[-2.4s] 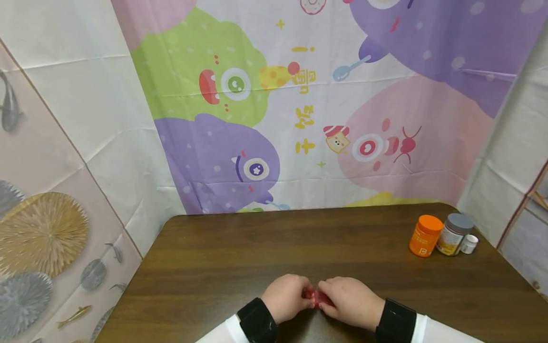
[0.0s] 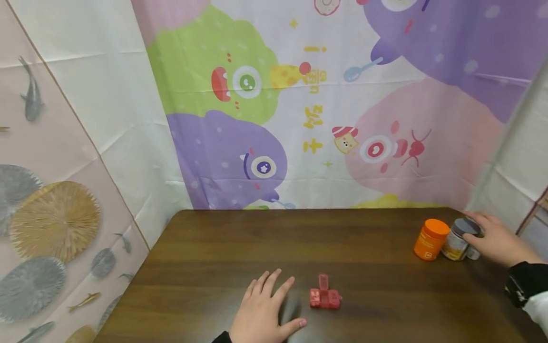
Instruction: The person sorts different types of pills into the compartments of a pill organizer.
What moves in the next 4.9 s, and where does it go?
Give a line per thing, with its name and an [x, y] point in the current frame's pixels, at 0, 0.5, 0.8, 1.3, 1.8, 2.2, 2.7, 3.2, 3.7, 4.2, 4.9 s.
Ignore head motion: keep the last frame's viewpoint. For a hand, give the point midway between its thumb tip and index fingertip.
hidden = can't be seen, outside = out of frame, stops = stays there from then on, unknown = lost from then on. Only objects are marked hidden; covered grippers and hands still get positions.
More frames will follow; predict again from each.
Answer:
gray pill bottle with yellow and white label: [456, 244] [455, 247] [461, 270] [373, 318] [319, 321] stops
gray bottle cap with orange inside: [466, 228] [465, 232] [474, 256] [380, 298] [323, 307] stops
left hand: [297, 291] [294, 295] [292, 294] [309, 297] [319, 304] stops
right hand: [449, 218] [446, 226] [453, 245] [362, 286] [311, 297] [308, 295] stops

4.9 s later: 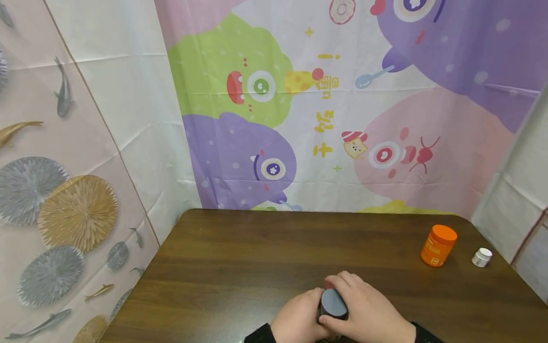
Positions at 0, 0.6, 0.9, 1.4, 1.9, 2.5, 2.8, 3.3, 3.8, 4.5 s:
gray pill bottle with yellow and white label: [329, 318] [327, 318] [329, 318] [328, 318] [333, 315] [333, 314] [333, 315] [333, 314] [323, 310] [308, 288]
gray bottle cap with orange inside: [334, 304] [333, 305] [334, 303] [334, 302] [373, 285] [429, 308] [429, 313] [429, 313] [429, 313] hidden
left hand: [328, 306] [329, 301] [328, 306] [329, 306] [331, 308] [332, 308] [332, 307] [332, 307] [322, 300] [310, 280]
right hand: [317, 293] [319, 297] [317, 293] [319, 294] [358, 277] [412, 301] [412, 305] [411, 306] [404, 297] [369, 283]

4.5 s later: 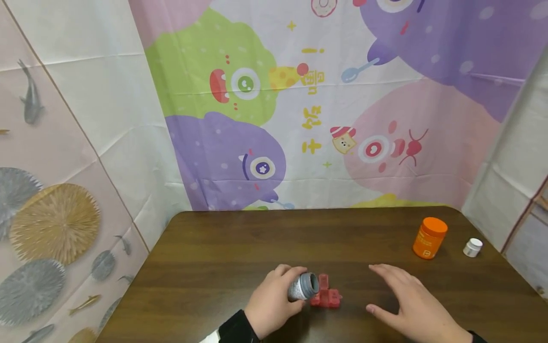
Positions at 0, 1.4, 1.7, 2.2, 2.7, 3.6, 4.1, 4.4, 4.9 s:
gray pill bottle with yellow and white label: [300, 288] [309, 285] [311, 284] [311, 281] [311, 280] [312, 278] [312, 280] [311, 280] [306, 281]

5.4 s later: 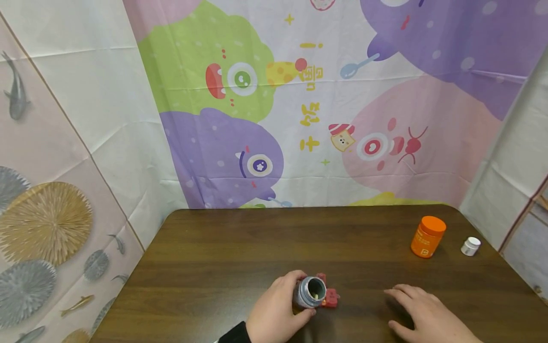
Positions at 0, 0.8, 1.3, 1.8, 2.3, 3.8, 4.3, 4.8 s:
gray pill bottle with yellow and white label: [309, 293] [328, 323] [329, 323] [331, 325] [329, 330] stops
gray bottle cap with orange inside: hidden [417, 308] [417, 309] [367, 303] [335, 313] [334, 319] stops
left hand: [306, 287] [326, 315] [327, 317] [327, 316] [325, 316] stops
right hand: [376, 302] [397, 300] [396, 302] [352, 295] [335, 314] [324, 310] [319, 311] [315, 319]

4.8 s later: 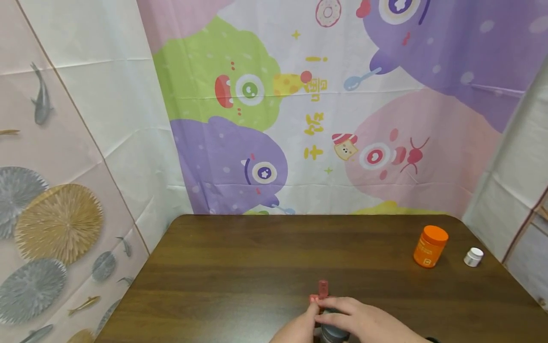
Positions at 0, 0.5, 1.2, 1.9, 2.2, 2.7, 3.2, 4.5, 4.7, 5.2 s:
gray pill bottle with yellow and white label: [332, 337] [326, 338] hidden hidden hidden [332, 336] hidden [413, 307] [450, 290] [457, 263]
gray bottle cap with orange inside: [336, 326] [336, 322] [335, 322] [336, 325] [335, 321] [336, 328] [336, 326] [425, 288] [463, 273] [466, 246]
left hand: [327, 318] [328, 319] [327, 317] [325, 317] [325, 317] [325, 317] [328, 317] [307, 307] [304, 308] [300, 306]
right hand: [318, 323] [316, 307] [315, 311] [315, 318] [315, 310] [318, 320] [321, 315] [401, 280] [438, 268] [447, 242]

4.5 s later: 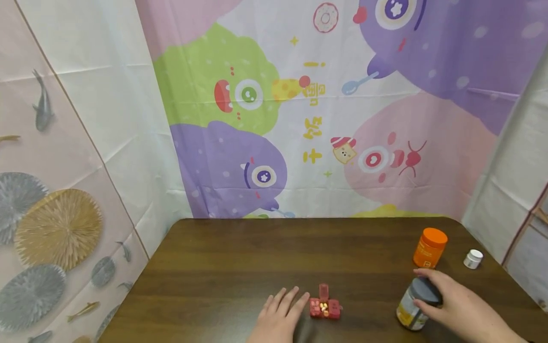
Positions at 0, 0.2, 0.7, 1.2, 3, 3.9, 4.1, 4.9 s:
gray pill bottle with yellow and white label: [414, 310] [451, 292] [457, 265] stops
gray bottle cap with orange inside: [426, 291] [463, 275] [465, 248] stops
right hand: [402, 282] [438, 270] [446, 244] [444, 238] unknown

